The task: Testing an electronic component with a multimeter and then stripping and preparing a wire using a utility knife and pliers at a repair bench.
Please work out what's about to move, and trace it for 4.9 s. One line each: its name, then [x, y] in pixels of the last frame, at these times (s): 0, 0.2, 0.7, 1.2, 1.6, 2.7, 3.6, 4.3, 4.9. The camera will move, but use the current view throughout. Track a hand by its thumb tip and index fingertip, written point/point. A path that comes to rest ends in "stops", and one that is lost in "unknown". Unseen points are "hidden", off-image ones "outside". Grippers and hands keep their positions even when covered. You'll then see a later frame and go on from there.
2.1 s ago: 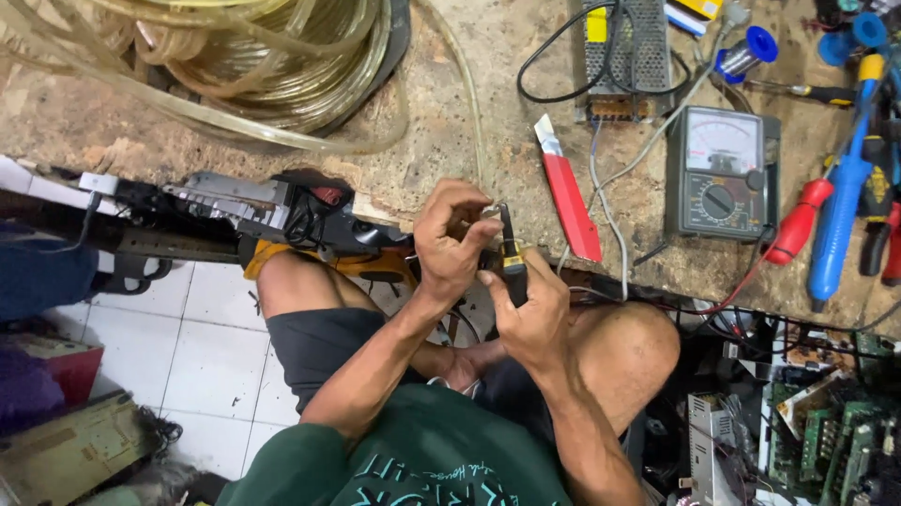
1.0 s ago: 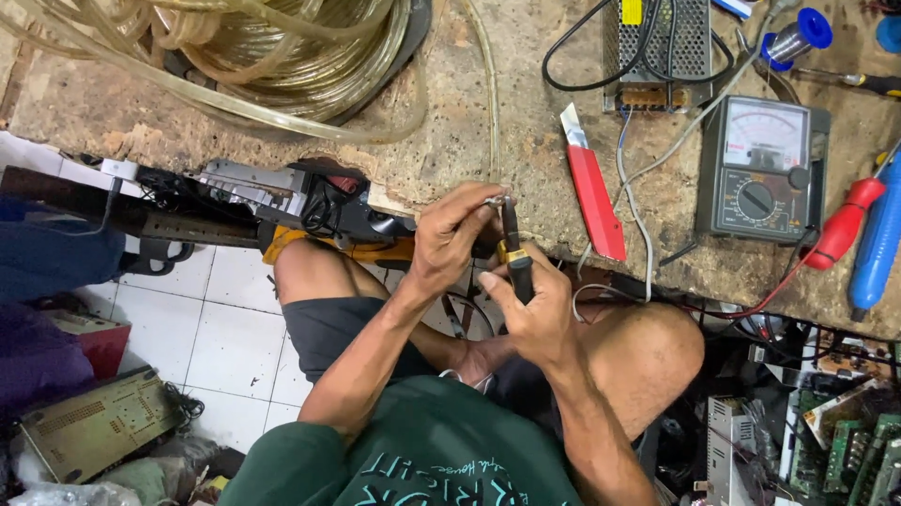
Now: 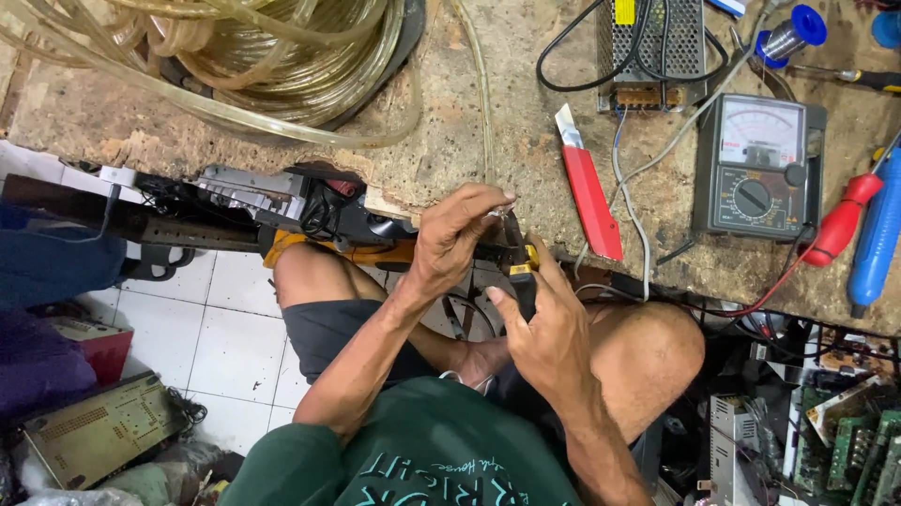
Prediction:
yellow and black pliers: [521, 261] [521, 261] [521, 259] [537, 247] [540, 244] [524, 242] [521, 244] [523, 245] [528, 251]
small connector with short white wires: [498, 209] [498, 210] [499, 206] [515, 191] [517, 188] [511, 187] [508, 190] [510, 195] [512, 204]
left hand: [493, 211]/[512, 197] [493, 213]/[511, 199] [493, 206]/[510, 196] [508, 198]/[527, 184] [509, 196]/[529, 182] [503, 201]/[522, 185] [501, 205]/[517, 189] [506, 212]/[523, 199] [508, 214]/[528, 213]
right hand: [492, 290]/[509, 268] [493, 288]/[511, 269] [491, 286]/[515, 267] [504, 273]/[512, 266] [508, 269]/[512, 265] [497, 253]/[510, 280] [497, 255]/[505, 283] [495, 257]/[514, 258] [497, 260]/[520, 251]

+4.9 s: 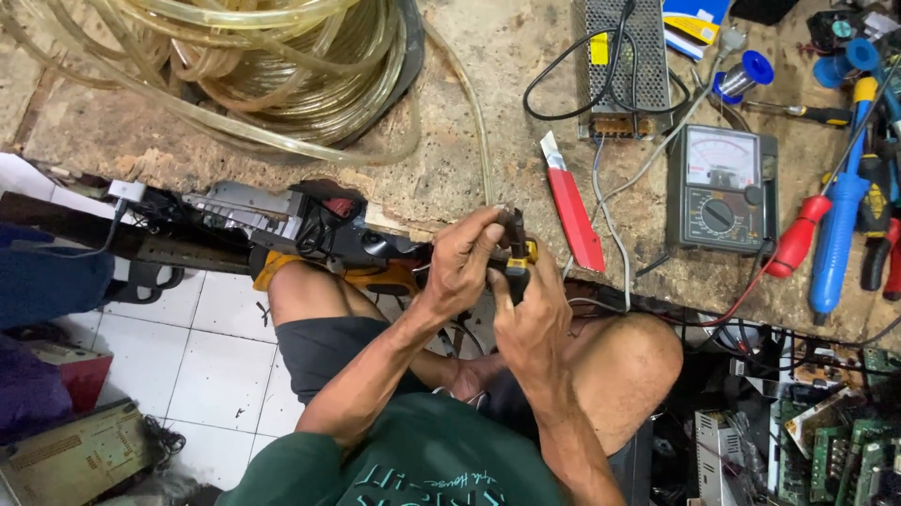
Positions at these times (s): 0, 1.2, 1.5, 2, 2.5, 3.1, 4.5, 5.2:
yellow and black pliers: [518, 259] [521, 261] [522, 261] [519, 261] [555, 257] [602, 160] stops
left hand: [499, 225]/[517, 225] [501, 231]/[516, 227] [502, 231]/[518, 224] [500, 231]/[518, 223] [487, 227]/[509, 227] [489, 215]/[513, 217] [490, 219]/[496, 229] [489, 221]/[495, 232]
right hand: [489, 269]/[510, 261] [490, 269]/[514, 276] [496, 270]/[520, 269] [487, 273]/[511, 277] [515, 266]/[523, 257] [544, 207]/[538, 201] [506, 205]/[503, 212] [504, 207]/[505, 215]

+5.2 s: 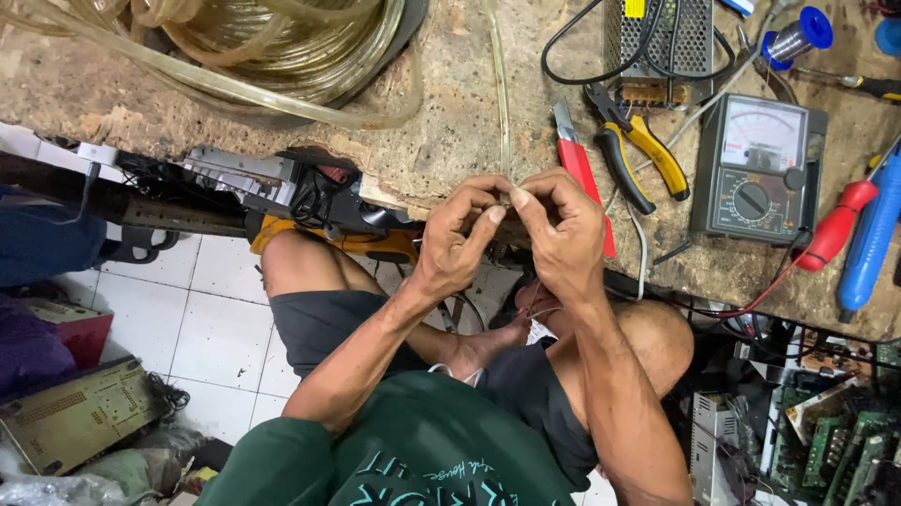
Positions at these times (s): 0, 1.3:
clear yellowish LED rope: [501, 93] [511, 66]
left hand: [497, 204]/[504, 216] [500, 97]/[532, 103]
right hand: [515, 188]/[515, 197] [600, 194]/[610, 191]

